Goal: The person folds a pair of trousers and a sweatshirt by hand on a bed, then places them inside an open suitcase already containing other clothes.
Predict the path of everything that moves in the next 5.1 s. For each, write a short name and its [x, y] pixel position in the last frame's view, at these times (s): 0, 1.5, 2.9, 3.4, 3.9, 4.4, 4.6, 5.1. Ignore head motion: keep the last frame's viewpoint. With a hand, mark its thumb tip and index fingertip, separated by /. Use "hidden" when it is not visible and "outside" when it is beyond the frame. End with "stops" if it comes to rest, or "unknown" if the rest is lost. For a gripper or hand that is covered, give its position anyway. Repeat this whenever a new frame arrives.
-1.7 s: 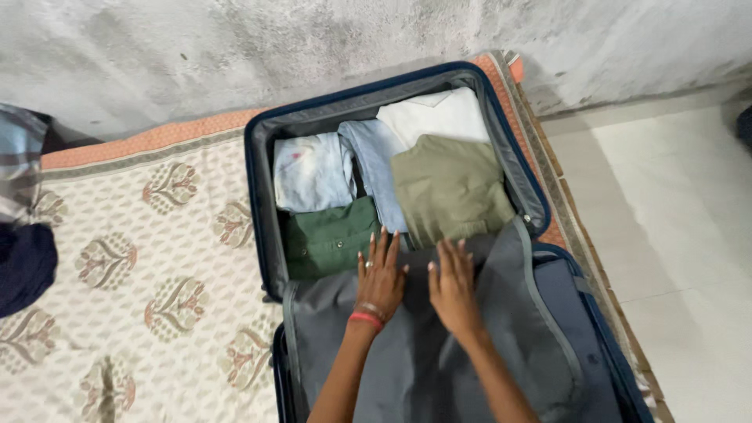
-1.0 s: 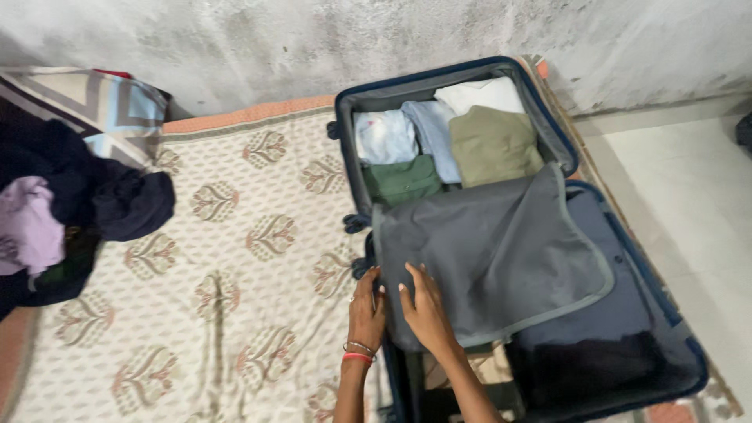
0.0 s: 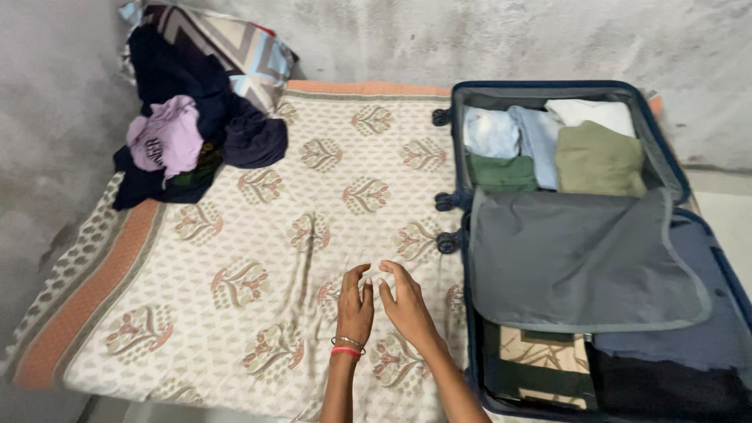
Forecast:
lilac sweatshirt with black lettering: [166, 137] [166, 137] [166, 137] [151, 143] [123, 207] [167, 235] [191, 252] [159, 273]
left hand: [368, 281]/[366, 265] [137, 284]/[141, 269] [124, 184]/[127, 173] [124, 213]/[133, 209] [86, 217]/[121, 208] [119, 212]/[134, 214] [140, 225]/[151, 224] [110, 239]/[122, 221]
right hand: [381, 282]/[385, 262] [151, 283]/[161, 265] [139, 184]/[145, 171] [154, 185]/[160, 178] [119, 211]/[116, 211] [170, 225]/[168, 217] [220, 243]/[220, 245] [180, 271]/[183, 253]

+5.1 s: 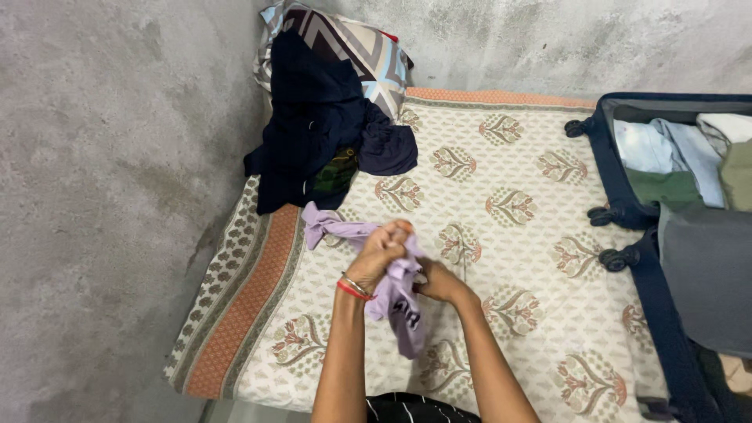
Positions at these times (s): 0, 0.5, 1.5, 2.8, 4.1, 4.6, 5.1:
lilac sweatshirt with black lettering: [397, 288] [472, 221] [451, 237] [527, 192] [495, 228] [442, 249] [433, 246]
left hand: [405, 254]/[413, 234] [415, 227]/[424, 203] [364, 209]/[358, 205] [465, 185]/[476, 178] [457, 236]/[451, 233] [404, 215]/[401, 211] [403, 231]/[408, 228]
right hand: [416, 285]/[413, 266] [549, 195]/[546, 190] [553, 221]/[558, 216] [549, 192]/[597, 168] [469, 268]/[475, 248] [450, 310]/[439, 301] [471, 241]/[451, 252]

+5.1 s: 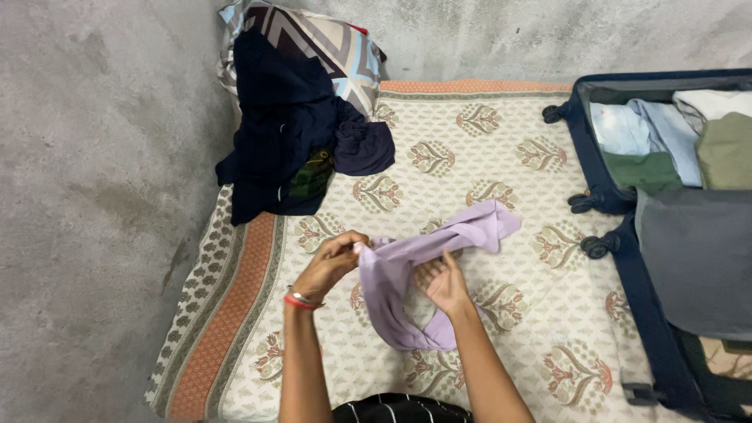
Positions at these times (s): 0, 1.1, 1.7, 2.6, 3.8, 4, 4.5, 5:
lilac sweatshirt with black lettering: [399, 261] [418, 253] [433, 241] [423, 190] [413, 276] [418, 281] [424, 281] [427, 284]
left hand: [361, 252]/[367, 249] [301, 272]/[318, 270] [314, 242]/[312, 229] [330, 164]/[312, 140] [319, 339]/[314, 342] [338, 338]/[339, 341] [333, 346]/[338, 345] [321, 348]/[323, 349]
right hand: [443, 248]/[424, 260] [548, 232]/[536, 230] [589, 231]/[578, 231] [561, 154]/[542, 151] [514, 318]/[505, 324] [537, 314]/[522, 322] [561, 340]/[560, 345] [539, 346]/[567, 354]

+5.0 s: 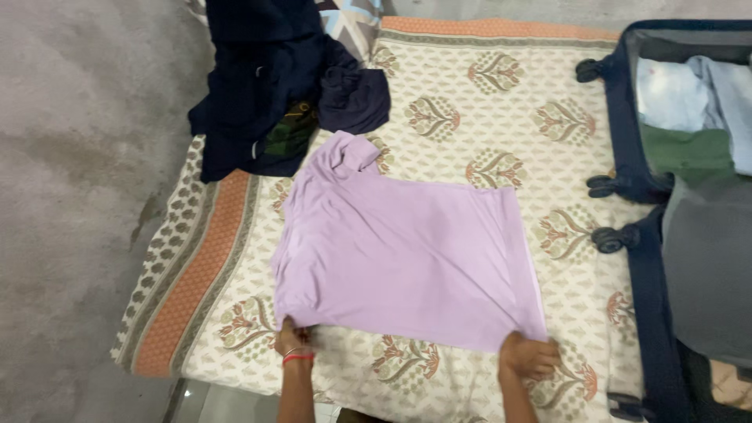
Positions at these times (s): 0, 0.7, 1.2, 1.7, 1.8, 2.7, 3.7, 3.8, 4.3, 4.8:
lilac sweatshirt with black lettering: [405, 256] [412, 252] [393, 243] [368, 243] [368, 243] [382, 234] [382, 242] [385, 246] [371, 254] [378, 149]
left hand: [285, 312]/[289, 313] [309, 270]/[311, 250] [304, 248]/[306, 240] [272, 307]/[264, 297] [250, 311]/[251, 305] [319, 286]/[313, 270] [263, 288]/[258, 304] [268, 290]/[259, 304] [230, 315]/[236, 318] [208, 109]/[210, 102]
right hand: [517, 333]/[546, 344] [381, 301]/[388, 289] [336, 276]/[346, 252] [274, 287]/[274, 275] [262, 292]/[265, 280] [292, 208]/[295, 194] [438, 298]/[444, 306] [460, 321]/[466, 338] [507, 318]/[506, 323] [584, 136]/[562, 132]

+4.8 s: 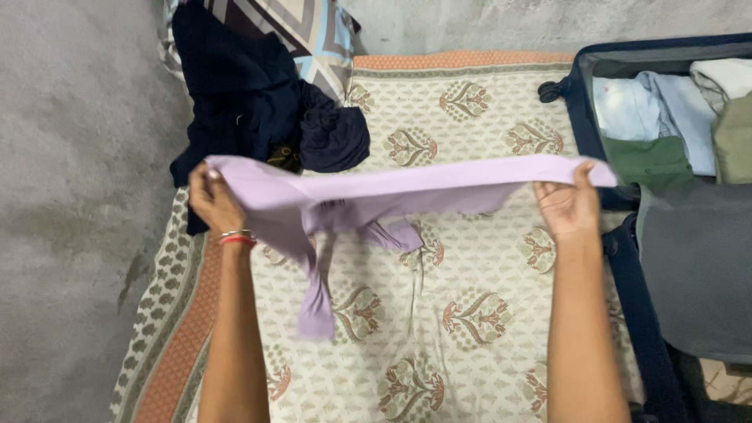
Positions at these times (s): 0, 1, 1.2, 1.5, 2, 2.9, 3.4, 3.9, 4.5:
lilac sweatshirt with black lettering: [388, 197] [417, 291] [419, 296] [410, 277] [412, 267] [401, 270] [385, 271] stops
left hand: [214, 176]/[215, 168] [281, 367]/[275, 372] [285, 375]/[280, 380] [290, 327]/[292, 333] [284, 302]/[282, 297] [289, 371]/[289, 376] [245, 349]/[247, 347] [269, 342]/[258, 329] [285, 278]/[270, 270]
right hand: [586, 168]/[563, 163] [554, 356]/[561, 360] [556, 359]/[565, 362] [550, 324]/[546, 330] [514, 298]/[509, 295] [303, 349]/[313, 351] [299, 348]/[297, 355] [312, 359]/[318, 364] [315, 352]/[321, 361]

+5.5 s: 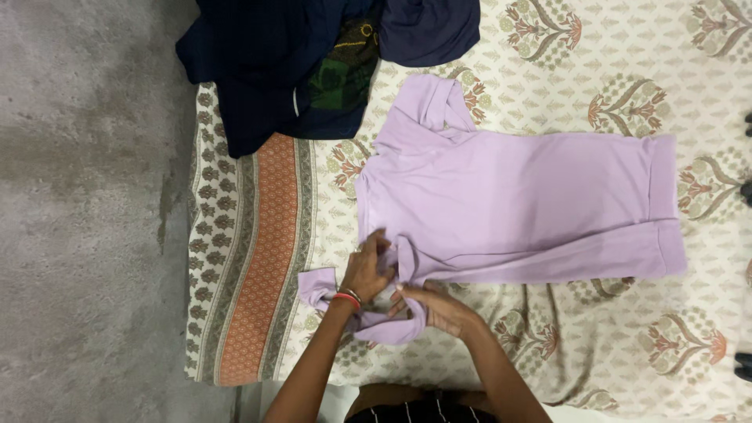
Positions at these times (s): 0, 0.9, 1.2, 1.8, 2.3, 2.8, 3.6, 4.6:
lilac sweatshirt with black lettering: [508, 209] [511, 212] [516, 217] [514, 223] [522, 232] [538, 224] [535, 223] [531, 222]
left hand: [385, 259]/[382, 239] [374, 255]/[357, 254] [378, 290]/[365, 271] [403, 280]/[407, 270] [374, 260]/[415, 268] [389, 266]/[394, 266] [394, 273]/[400, 272] [405, 272]/[389, 261]
right hand: [400, 287]/[394, 297] [441, 275]/[456, 258] [434, 291]/[456, 291] [480, 290]/[478, 287] [585, 326]/[566, 312] [593, 321]/[600, 314] [701, 297]/[695, 286] [683, 296]/[714, 298]

